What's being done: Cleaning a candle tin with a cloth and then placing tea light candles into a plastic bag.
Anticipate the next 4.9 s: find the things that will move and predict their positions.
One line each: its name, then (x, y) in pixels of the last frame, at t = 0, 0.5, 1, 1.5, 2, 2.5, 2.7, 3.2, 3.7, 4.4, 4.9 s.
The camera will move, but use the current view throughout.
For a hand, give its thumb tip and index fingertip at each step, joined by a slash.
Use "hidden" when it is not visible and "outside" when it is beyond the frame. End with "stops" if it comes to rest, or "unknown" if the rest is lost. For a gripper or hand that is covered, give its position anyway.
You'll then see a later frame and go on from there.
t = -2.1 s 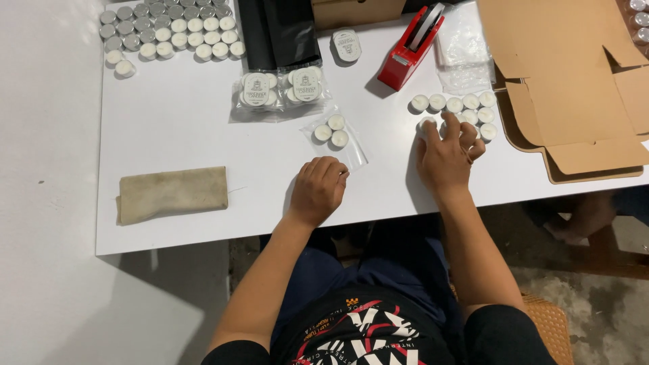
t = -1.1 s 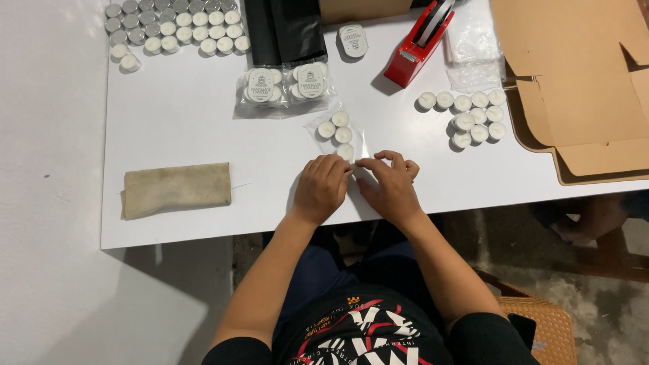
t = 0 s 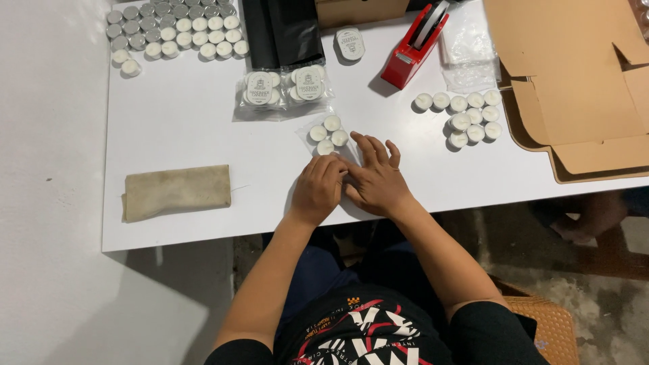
white printed label card: (350, 44) (350, 44) (350, 44) (351, 36) (350, 40) (360, 171) (350, 169) (364, 163) (342, 167) (327, 143) (328, 143)
left hand: (339, 167)/(341, 173) (343, 169)/(343, 175) (352, 171)/(337, 160) (330, 166)/(336, 167) (332, 165)/(335, 168) (351, 180)/(341, 163) (340, 162)/(336, 171) (341, 179)/(328, 161) (333, 164)/(328, 169) (336, 167)/(333, 172) (336, 173)/(332, 177)
right hand: (348, 186)/(338, 160) (344, 184)/(340, 164) (385, 156)/(379, 157) (362, 68)/(357, 50) (374, 65)/(364, 68) (370, 164)/(367, 163) (357, 161)/(349, 146) (374, 169)/(377, 160) (352, 171)/(355, 168) (347, 164)/(357, 163) (349, 163)/(350, 153)

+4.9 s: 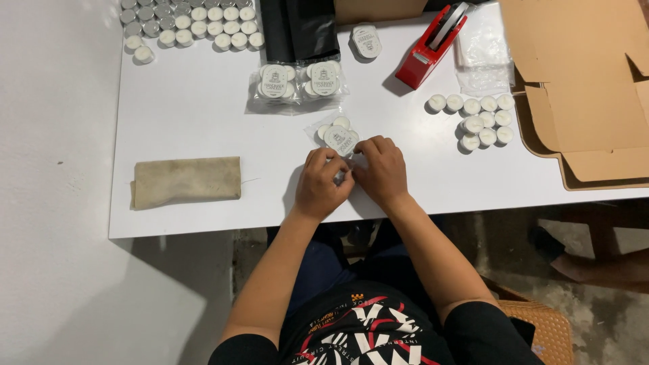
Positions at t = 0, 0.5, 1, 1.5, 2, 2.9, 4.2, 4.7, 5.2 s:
clear plastic bag of tea lights: (337, 139) (336, 140) (336, 138) (338, 138) (338, 139) (337, 139) (338, 145) (345, 150) (347, 174)
left hand: (346, 170)/(342, 174) (352, 166)/(327, 142) (355, 171)/(334, 139) (341, 161)/(332, 142) (332, 154)/(331, 150) (335, 160)/(330, 136) (316, 184)/(328, 162) (321, 163)/(321, 165) (326, 143)/(329, 142)
right hand: (358, 162)/(360, 151) (360, 160)/(358, 144) (355, 157)/(360, 153) (355, 162)/(358, 160) (354, 163)/(355, 163) (348, 168)/(353, 138) (375, 173)/(361, 155) (363, 163)/(360, 162) (369, 149)/(365, 148)

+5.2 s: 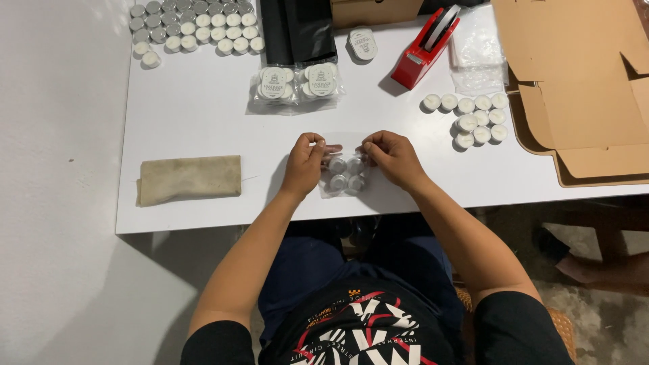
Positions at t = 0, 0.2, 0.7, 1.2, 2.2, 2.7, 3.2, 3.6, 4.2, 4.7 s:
left hand: (323, 141)/(326, 141) (334, 156)/(324, 132) (323, 162)/(333, 161) (342, 193)/(343, 163) (346, 193)/(348, 176) (346, 192)/(348, 174) (346, 192)/(347, 174) (349, 194)/(347, 174) (335, 192)/(335, 186) (343, 192)/(334, 190)
right hand: (365, 146)/(362, 146) (363, 152)/(362, 137) (370, 161)/(364, 156) (370, 167)/(365, 165) (422, 50)/(426, 58) (415, 58)/(422, 80) (409, 82)/(415, 93) (361, 141)/(360, 151) (347, 171)/(354, 177) (347, 184)/(348, 148)

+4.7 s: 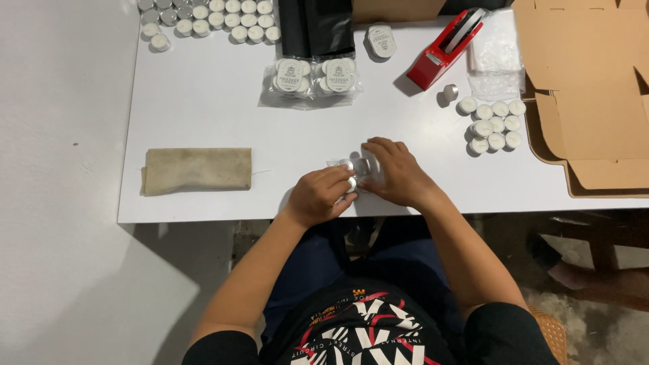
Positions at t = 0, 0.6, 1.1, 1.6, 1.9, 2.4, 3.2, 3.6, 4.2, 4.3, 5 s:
clear plastic bag of tea lights: (356, 170) (317, 130) (297, 120) stops
clear plastic bag: hidden hidden hidden (493, 83) (497, 84) (492, 87) (496, 77) (487, 128) (393, 152) (367, 171) (365, 154)
left hand: (356, 192)/(347, 190) (353, 196)/(339, 184) (347, 191)/(340, 185) (348, 188)/(344, 182) (348, 188)/(344, 182) (350, 186)/(345, 181) (350, 187)/(345, 182) (373, 192)/(360, 159) (378, 173)/(375, 174) (376, 171)/(366, 175) (366, 178)/(347, 164)
right hand: (361, 184)/(364, 147) (326, 143)/(320, 132) (336, 113)/(331, 108) (518, 88)/(507, 84) (510, 96)/(514, 66) (509, 70)/(520, 83) (509, 77)/(508, 76) (497, 117)/(498, 117) (421, 142)/(418, 128) (403, 158)/(426, 134) (389, 176)/(386, 172)

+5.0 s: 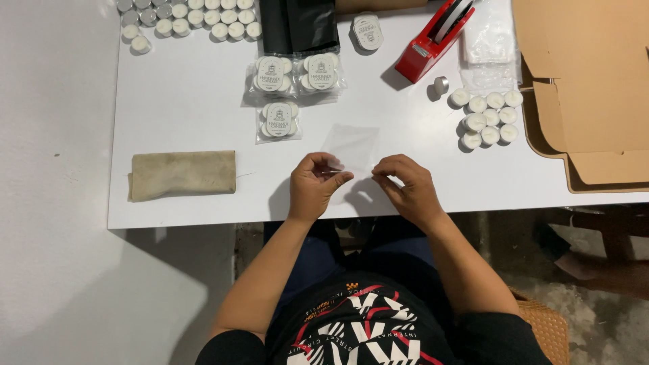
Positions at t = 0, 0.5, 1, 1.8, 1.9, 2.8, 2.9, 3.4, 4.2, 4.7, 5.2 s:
clear plastic bag: (351, 152) (348, 153) (347, 151) (357, 149) (358, 149) (361, 150) (361, 151) (355, 147) (349, 145) (345, 143) (341, 142)
white tea light candle: (441, 85) (441, 85) (441, 85) (404, 126) (397, 133) (372, 184) (366, 189) (374, 171) (332, 119) stops
white tea light candle: (475, 122) (475, 122) (475, 122) (475, 122) (475, 122) (475, 122) (475, 122) (475, 122) (473, 120) (365, 175) (364, 167)
left hand: (353, 176)/(334, 162) (355, 180)/(351, 182) (371, 192)/(356, 176) (355, 175)/(350, 176) (348, 175)/(350, 172) (358, 178)/(356, 177) (358, 179)/(356, 180) (360, 179)/(355, 183) (353, 175)/(352, 179) (352, 175)/(352, 177) (349, 174)/(357, 175)
right hand: (377, 174)/(372, 171) (377, 177)/(374, 166) (375, 175)/(374, 174) (439, 89)/(437, 91) (406, 136)/(406, 124) (375, 200)/(376, 186) (369, 204)/(372, 193) (375, 191)/(385, 186) (472, 131)/(471, 126) (364, 186)/(373, 181) (369, 182)/(371, 178)

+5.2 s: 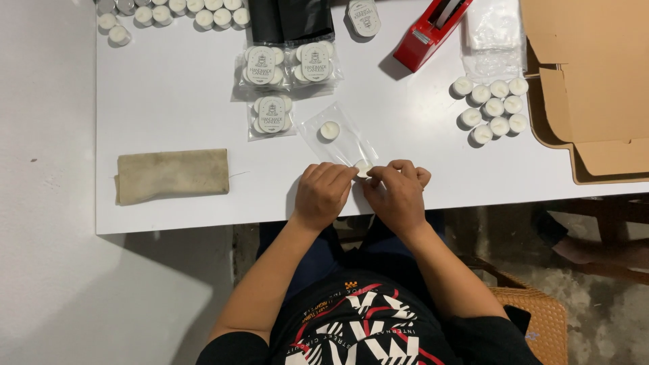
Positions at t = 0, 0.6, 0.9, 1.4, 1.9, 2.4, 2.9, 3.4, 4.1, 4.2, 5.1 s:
white tea light candle: (363, 168) (338, 121) stops
white tea light candle: (482, 135) (479, 136) (438, 152) (363, 167) (346, 133) stops
white tea light candle: (471, 118) (471, 118) (471, 118) (471, 118) (471, 118) (412, 149) hidden hidden hidden hidden (354, 174)
left hand: (347, 172)/(355, 172) (347, 169)/(353, 171) (346, 169)/(352, 170) (344, 168)/(353, 169) (344, 169)/(352, 169) (344, 169)/(349, 168) (342, 167)/(346, 167) (341, 169)/(346, 168) (342, 168)/(347, 167) (341, 168)/(346, 166) (338, 169)/(342, 164)
right hand: (367, 179)/(370, 175) (465, 148)/(478, 131) (435, 167)/(434, 158) (367, 176)/(373, 169) (392, 167)/(397, 160) (418, 163)/(415, 157) (342, 233)/(349, 204) (454, 156)/(455, 150) (350, 265)/(350, 258) (363, 232)/(364, 232) (354, 184)/(360, 162)

